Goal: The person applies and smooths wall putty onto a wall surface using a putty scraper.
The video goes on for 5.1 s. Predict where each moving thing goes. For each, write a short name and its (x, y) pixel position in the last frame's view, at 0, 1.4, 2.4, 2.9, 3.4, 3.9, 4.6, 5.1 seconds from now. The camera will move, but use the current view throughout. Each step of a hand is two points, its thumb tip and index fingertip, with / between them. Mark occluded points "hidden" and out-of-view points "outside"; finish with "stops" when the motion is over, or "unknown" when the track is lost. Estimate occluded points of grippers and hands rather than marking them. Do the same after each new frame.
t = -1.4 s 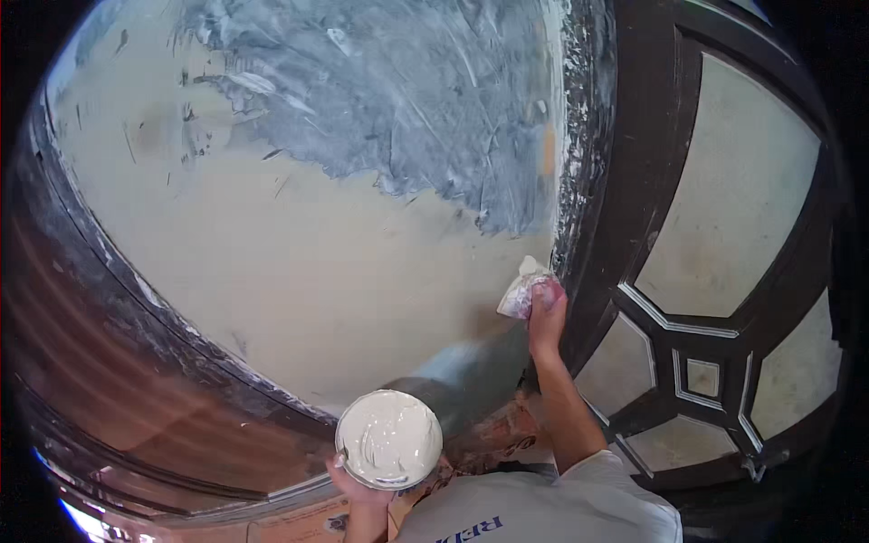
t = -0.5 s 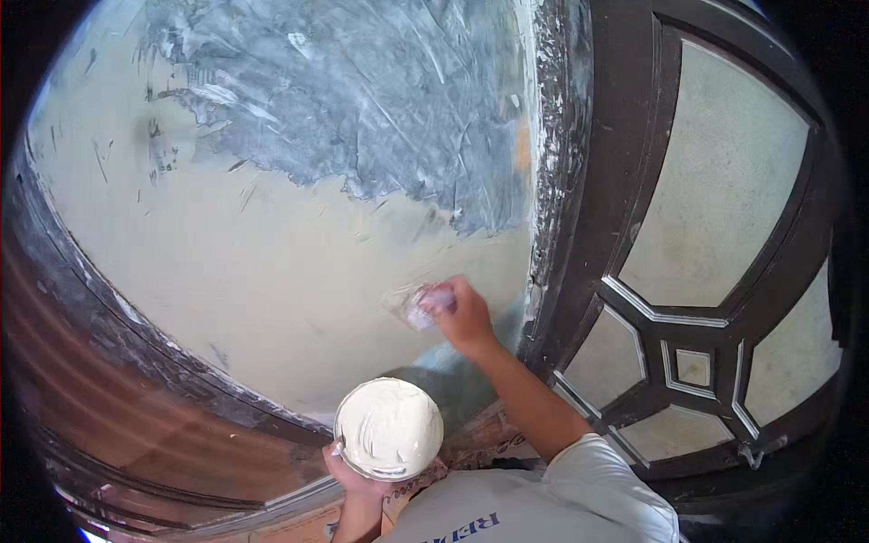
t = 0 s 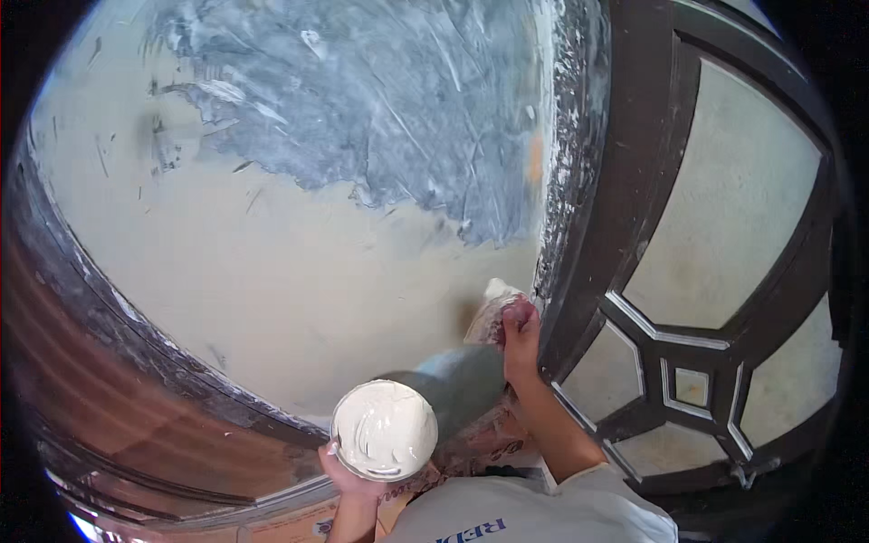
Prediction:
round lid with white putty: (384, 430) (352, 447) (347, 449) (348, 445) (332, 443) (313, 439) (292, 435) (291, 426)
red-handled putty scraper: (497, 314) (402, 354) (373, 370) (391, 345) (420, 309) (316, 414) (266, 404) (276, 423)
left hand: (329, 440)/(362, 406) (289, 464)/(322, 421) (284, 462)/(318, 420) (287, 458)/(321, 418) (273, 459)/(304, 417) (258, 456)/(287, 410) (244, 459)/(266, 410) (245, 454)/(261, 406)
right hand: (508, 313)/(514, 304) (396, 352)/(389, 324) (356, 347)/(357, 324) (373, 330)/(376, 312) (392, 269)/(382, 296) (293, 397)/(295, 359) (249, 407)/(255, 370) (257, 413)/(261, 378)

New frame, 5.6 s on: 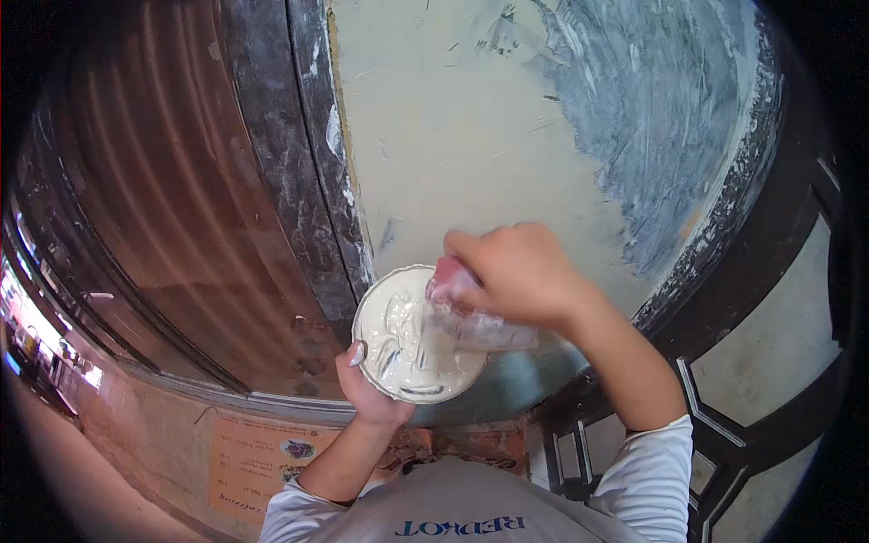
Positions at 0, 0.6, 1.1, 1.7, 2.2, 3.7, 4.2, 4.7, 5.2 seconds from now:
round lid with white putty: (421, 334) (434, 333) (472, 349) (505, 362) (489, 368) (468, 372) (484, 373) (492, 374) (492, 377)
red-handled putty scraper: (467, 310) (511, 266) (588, 316) (637, 292) (630, 295) (614, 324) (602, 349) (630, 284) (615, 313)
left hand: (354, 343)/(397, 300) (361, 347)/(403, 298) (403, 348)/(444, 310) (454, 355)/(486, 328) (437, 355)/(471, 335) (418, 352)/(456, 338) (438, 353)/(474, 339) (444, 356)/(478, 338) (445, 358)/(477, 342)
right hand: (453, 292)/(472, 262) (510, 263)/(527, 228) (587, 314)/(603, 308) (639, 290)/(646, 291) (639, 290)/(645, 292) (625, 320)/(627, 315) (611, 343)/(614, 343) (627, 282)/(637, 287) (618, 311)/(625, 312)

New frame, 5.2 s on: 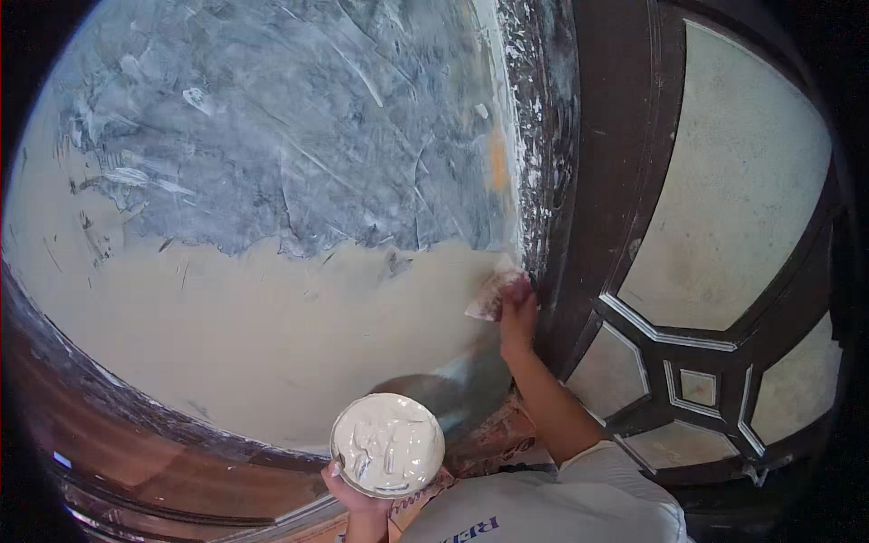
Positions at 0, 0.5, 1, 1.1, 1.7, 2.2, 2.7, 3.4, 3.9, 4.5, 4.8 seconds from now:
round lid with white putty: (388, 447) (391, 445) (375, 457) (369, 462) (353, 474) (328, 479) (304, 483) (263, 479) (258, 490) stops
red-handled putty scraper: (497, 292) (490, 309) (492, 289) (497, 320) (500, 319) (445, 362) (324, 468) (288, 453) (278, 470) (265, 474) (272, 471)
left hand: (328, 460)/(358, 422) (332, 457)/(363, 418) (317, 469)/(347, 432) (315, 473)/(345, 437) (300, 481)/(330, 447) (276, 486)/(304, 456) (254, 490)/(285, 457) (242, 515)/(247, 464) (246, 519)/(249, 464) (249, 523)/(251, 469) (253, 523)/(255, 469)
right hand: (497, 290)/(510, 281) (492, 303)/(507, 296) (497, 288)/(509, 279) (501, 313)/(509, 309) (510, 318)/(519, 311) (451, 354)/(459, 334) (319, 459)/(306, 413) (303, 458)/(292, 427) (291, 473)/(277, 444) (281, 476)/(262, 458) (287, 474)/(268, 455)

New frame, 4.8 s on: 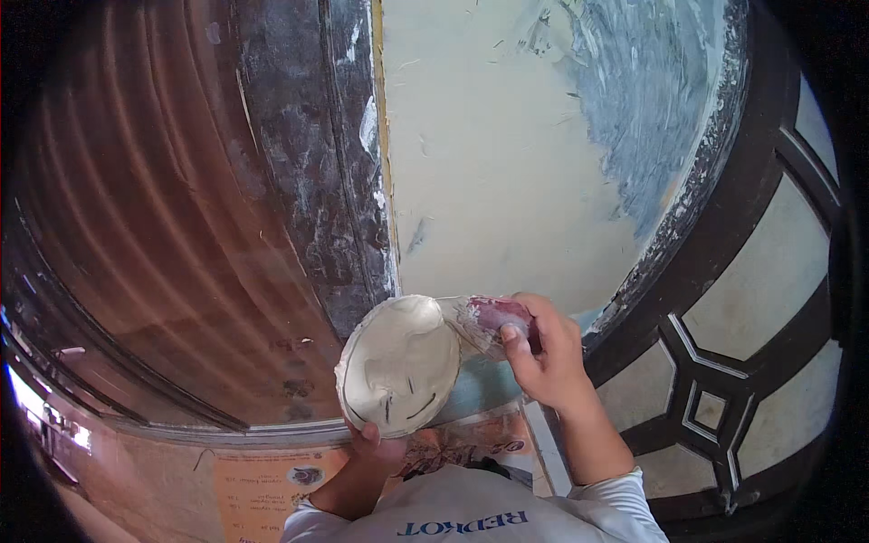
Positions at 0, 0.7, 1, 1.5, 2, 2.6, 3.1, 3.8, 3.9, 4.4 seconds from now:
round lid with white putty: (399, 367) (421, 370) (426, 376) (413, 374) (426, 383) (435, 379) (474, 362) (498, 346) (504, 346) (526, 347)
red-handled putty scraper: (490, 324) (450, 329) (439, 366) (459, 355) (501, 339) (531, 319) (558, 301) (567, 284) (566, 310) (590, 312)
left hand: (374, 401)/(383, 340) (376, 392)/(390, 339) (372, 383)/(402, 349) (348, 374)/(389, 345) (361, 365)/(407, 346) (374, 371)/(415, 350) (410, 361)/(441, 334) (449, 371)/(457, 331) (455, 373)/(463, 331) (483, 370)/(485, 329)
right hand: (510, 330)/(507, 303) (492, 347)/(472, 318) (469, 369)/(440, 355) (490, 385)/(464, 366) (514, 365)/(504, 349) (550, 313)/(542, 297) (575, 289)/(562, 267) (564, 282)/(554, 265) (571, 293)/(557, 277) (592, 294)/(577, 279)

